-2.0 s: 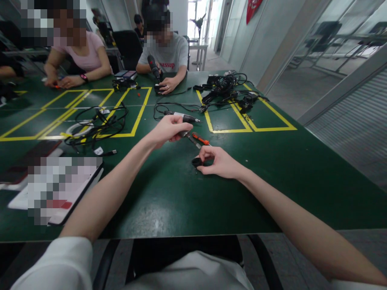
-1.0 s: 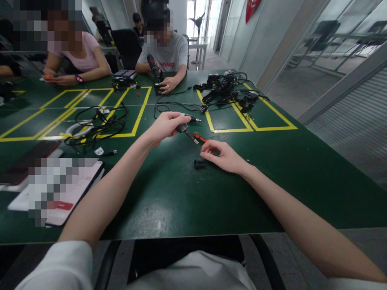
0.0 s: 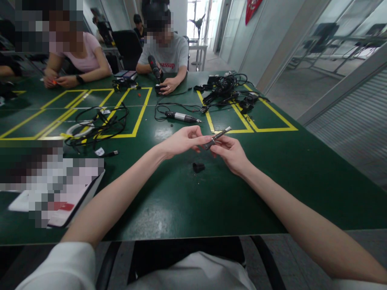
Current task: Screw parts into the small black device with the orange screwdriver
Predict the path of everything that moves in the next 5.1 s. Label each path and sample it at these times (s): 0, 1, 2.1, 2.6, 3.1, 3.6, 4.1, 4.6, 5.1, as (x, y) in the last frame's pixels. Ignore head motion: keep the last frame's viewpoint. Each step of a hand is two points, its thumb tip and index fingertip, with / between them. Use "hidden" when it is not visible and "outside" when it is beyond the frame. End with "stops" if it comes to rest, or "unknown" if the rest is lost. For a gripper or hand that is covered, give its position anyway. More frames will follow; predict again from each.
small black device with ribbon cable: (211, 143) (208, 153) (205, 153) (258, 141) (318, 150) (315, 144) stops
small black plastic cap: (198, 168) (198, 168) (198, 168) (198, 168) (198, 168) (192, 160) (286, 144) (303, 150) (303, 150)
orange screwdriver: (202, 140) (202, 140) (190, 142) stops
left hand: (216, 140)/(201, 142) (195, 163)/(201, 160) (189, 143)/(189, 143) stops
right hand: (207, 148)/(206, 142) (206, 163)/(205, 156) (203, 163)/(203, 158) (250, 147)/(254, 146) (324, 145)/(327, 139) (189, 165)/(185, 163) (277, 148)/(277, 148) (239, 156)/(236, 156) (200, 182)/(192, 177)

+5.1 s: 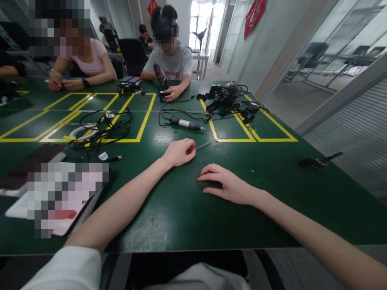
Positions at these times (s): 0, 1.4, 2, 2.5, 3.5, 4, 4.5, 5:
small black device with ribbon cable: (321, 162) (321, 162) (321, 162) (321, 162) (327, 165) (339, 161) (350, 158) (350, 158)
right hand: (203, 190)/(196, 184) (288, 155)/(285, 157) (303, 164)/(297, 164) (331, 144)/(342, 150) (319, 162)/(328, 161) (312, 158)/(309, 161) (306, 158)/(304, 166) (305, 157)/(301, 161)

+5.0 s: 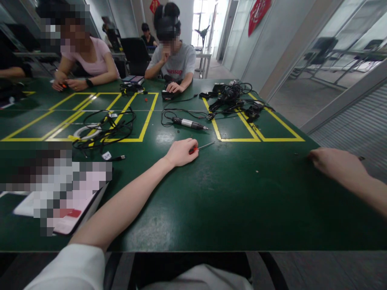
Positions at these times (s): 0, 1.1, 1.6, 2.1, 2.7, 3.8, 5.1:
small black device with ribbon cable: (361, 159) hidden (338, 167) (335, 168) (335, 169) (335, 168) (333, 166)

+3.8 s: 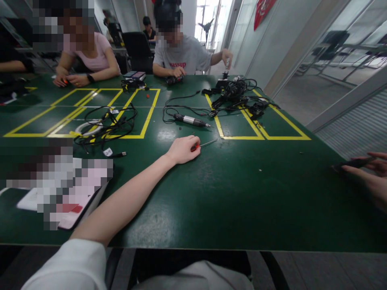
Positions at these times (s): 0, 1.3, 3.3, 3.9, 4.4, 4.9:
small black device with ribbon cable: (342, 168) (341, 166) (356, 163) (335, 167) stops
right hand: (333, 157)/(367, 156) (331, 163)/(354, 156) (299, 155)/(297, 157) (328, 157)/(328, 153) (343, 164)/(346, 166) (342, 165)/(346, 167)

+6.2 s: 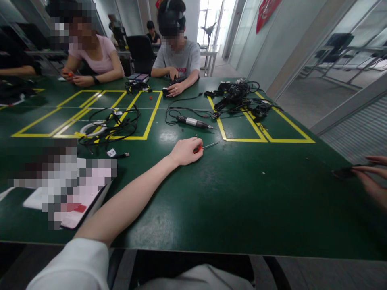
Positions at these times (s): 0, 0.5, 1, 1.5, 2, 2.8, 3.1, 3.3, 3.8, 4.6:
right hand: (353, 171)/(354, 171) (357, 165)/(357, 168) (350, 163)/(348, 167) (350, 168)/(346, 170) (347, 169)/(345, 170) (344, 169)/(344, 170) unknown

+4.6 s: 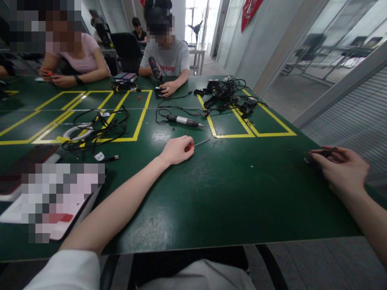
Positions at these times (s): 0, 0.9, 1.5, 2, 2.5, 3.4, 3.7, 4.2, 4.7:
small black device with ribbon cable: hidden (327, 153) (327, 153) (327, 153) (327, 153) (327, 153) (321, 155) (314, 158) (311, 159)

